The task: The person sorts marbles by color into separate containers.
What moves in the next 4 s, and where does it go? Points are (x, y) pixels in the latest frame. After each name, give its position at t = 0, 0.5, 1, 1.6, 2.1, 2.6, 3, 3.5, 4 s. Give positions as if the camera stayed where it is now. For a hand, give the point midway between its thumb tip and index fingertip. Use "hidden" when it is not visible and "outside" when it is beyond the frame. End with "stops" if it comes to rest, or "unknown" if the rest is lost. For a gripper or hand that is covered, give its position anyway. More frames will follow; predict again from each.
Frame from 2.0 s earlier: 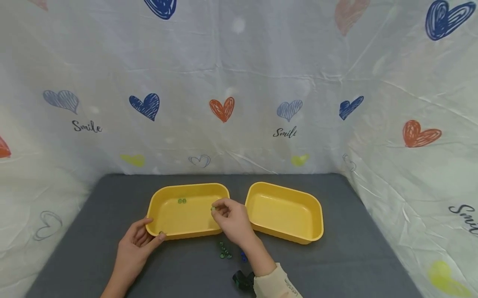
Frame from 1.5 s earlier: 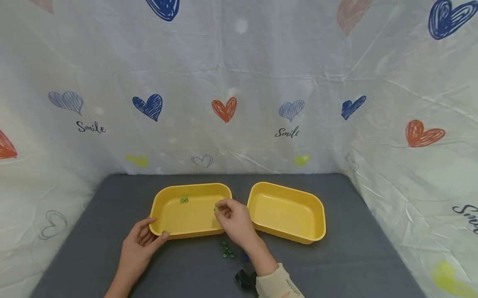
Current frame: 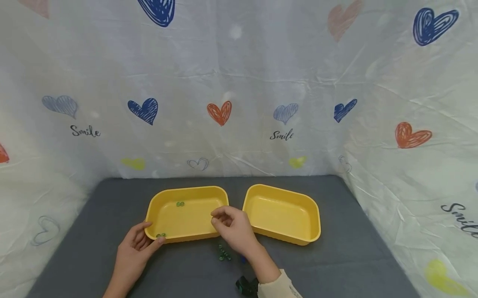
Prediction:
green glass marble: (229, 258) (229, 258) (229, 258) (228, 259) (227, 259) (227, 258) (226, 257) (224, 252) (219, 244)
right hand: (209, 218) (212, 237) (220, 250) (223, 262) (224, 262) (223, 261) (223, 260) (221, 255) (216, 248)

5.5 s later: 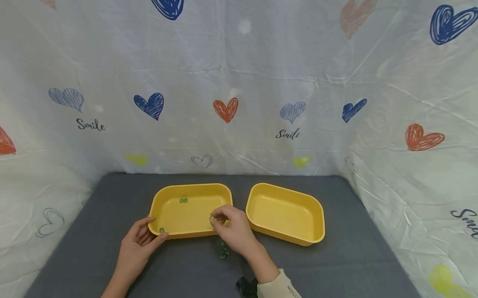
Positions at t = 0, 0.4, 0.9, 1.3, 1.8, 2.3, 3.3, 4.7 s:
right hand: (208, 220) (208, 221) (210, 220) (210, 220) (212, 221) (219, 230) (218, 244) (216, 247)

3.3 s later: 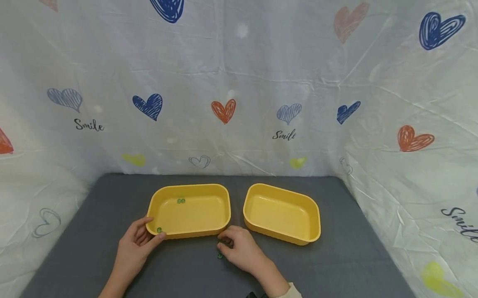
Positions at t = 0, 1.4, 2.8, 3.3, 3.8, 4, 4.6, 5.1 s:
green glass marble: (220, 242) (219, 243) (211, 236) (206, 223) (206, 213) (209, 211) (186, 204) (186, 204)
right hand: (215, 244) (214, 247) (207, 241) (203, 227) (202, 214) stops

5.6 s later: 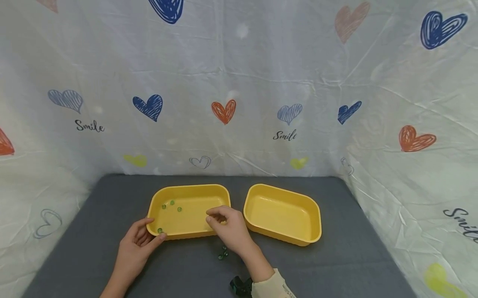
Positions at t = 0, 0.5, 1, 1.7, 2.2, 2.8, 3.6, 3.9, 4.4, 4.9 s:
green glass marble: (224, 248) (224, 248) (224, 248) (224, 248) (224, 248) (223, 248) (221, 247) (219, 248) (217, 247) (214, 238)
right hand: (204, 216) (204, 221) (207, 234) (220, 244) (221, 247) (220, 249) (218, 250) (216, 251) (213, 251) (210, 242)

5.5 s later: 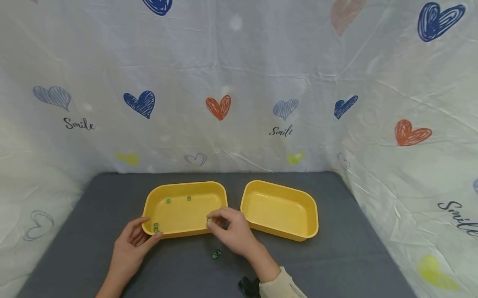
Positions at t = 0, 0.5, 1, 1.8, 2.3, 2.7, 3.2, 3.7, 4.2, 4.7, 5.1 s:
green glass marble: (209, 220) (208, 209) (208, 210) (156, 227) stops
right hand: (205, 222) (203, 211) (203, 212) (204, 213) (203, 217) (206, 217) (206, 228) (212, 245) (215, 252) stops

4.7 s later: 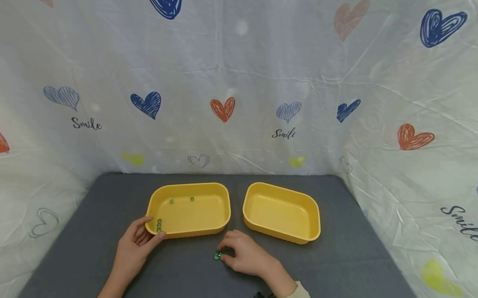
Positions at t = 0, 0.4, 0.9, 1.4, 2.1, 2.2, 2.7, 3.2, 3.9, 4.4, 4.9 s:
green glass marble: (220, 253) (219, 252) (218, 252) (216, 249) (217, 219) (215, 216) (209, 208) (209, 207) (174, 230) stops
right hand: (217, 256) (217, 255) (214, 255) (212, 252) (211, 222) (210, 218) (205, 210) (206, 208) (206, 210) (206, 211) (201, 222)

